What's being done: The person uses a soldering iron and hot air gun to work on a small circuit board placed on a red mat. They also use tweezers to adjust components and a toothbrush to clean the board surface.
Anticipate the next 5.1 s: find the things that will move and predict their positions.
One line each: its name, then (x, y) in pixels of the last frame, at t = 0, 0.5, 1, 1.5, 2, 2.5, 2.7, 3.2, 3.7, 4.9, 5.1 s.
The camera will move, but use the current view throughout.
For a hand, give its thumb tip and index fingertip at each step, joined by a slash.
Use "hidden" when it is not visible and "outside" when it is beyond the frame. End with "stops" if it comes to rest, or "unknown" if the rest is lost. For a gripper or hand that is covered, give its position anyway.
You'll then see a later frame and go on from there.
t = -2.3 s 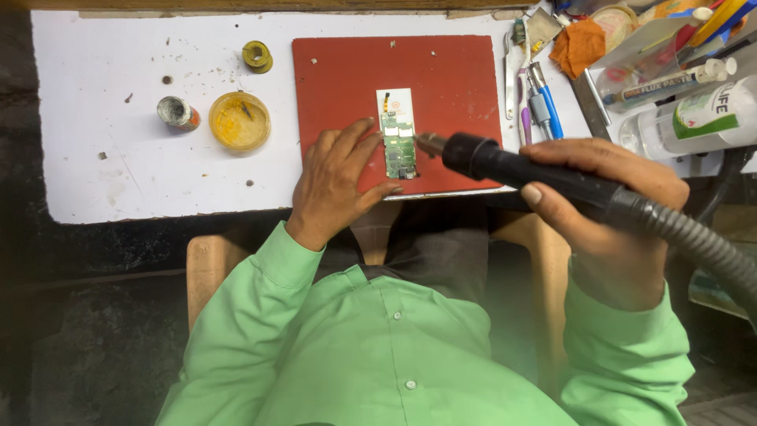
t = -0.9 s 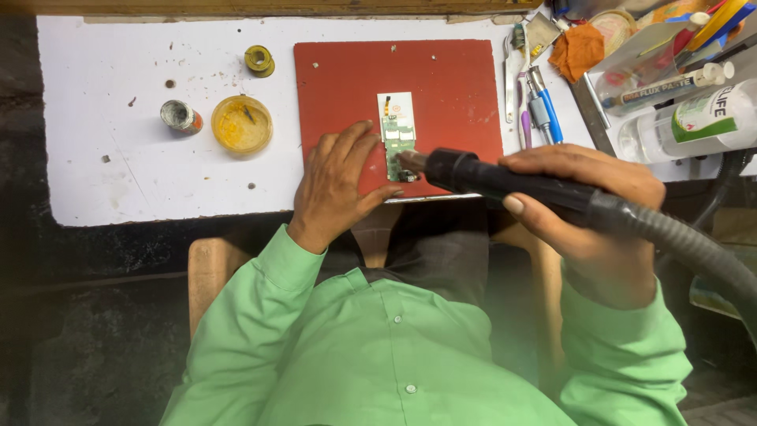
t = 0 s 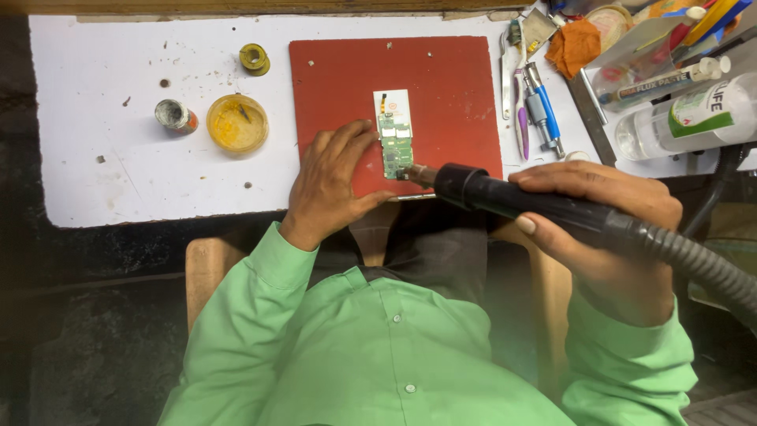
black hot air gun with hose: (530, 207) (529, 206) (525, 204) (532, 209) (541, 195) (521, 189) (510, 168) (524, 173) (515, 193) (534, 190) (514, 182)
right hand: (518, 221)/(523, 179) (516, 220)/(522, 180) (515, 221)/(521, 180) (520, 221)/(526, 179) (526, 213)/(535, 175) (512, 197)/(521, 162) (502, 188)/(510, 153) (507, 190)/(518, 149) (511, 205)/(518, 165) (518, 203)/(528, 160) (500, 196)/(511, 150)

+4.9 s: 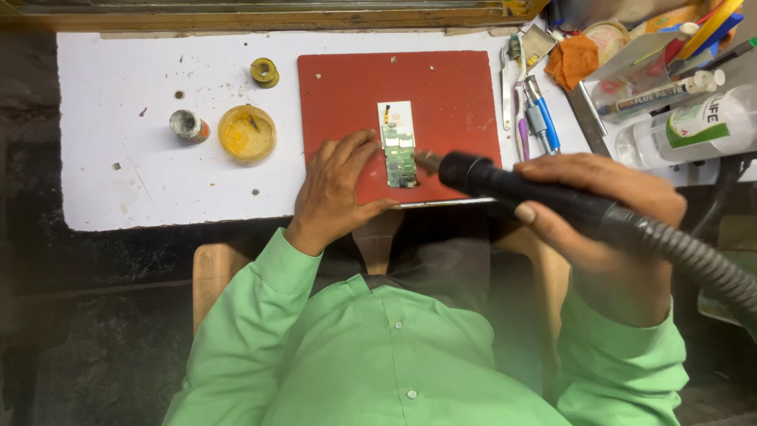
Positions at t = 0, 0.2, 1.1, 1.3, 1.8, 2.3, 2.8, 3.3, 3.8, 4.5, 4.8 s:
black hot air gun with hose: (532, 196) (513, 189) outside outside outside hidden hidden hidden hidden hidden hidden
left hand: (391, 207)/(375, 141) (390, 205)/(375, 140) (373, 202)/(361, 140) (373, 202)/(360, 141) (374, 204)/(360, 142) (387, 205)/(370, 140) (382, 180)/(367, 134) (385, 156)/(367, 84) (384, 151)/(377, 135) (397, 117)/(402, 73) (368, 162)/(361, 120)
right hand: (517, 209)/(526, 168) (499, 202)/(510, 157) unknown

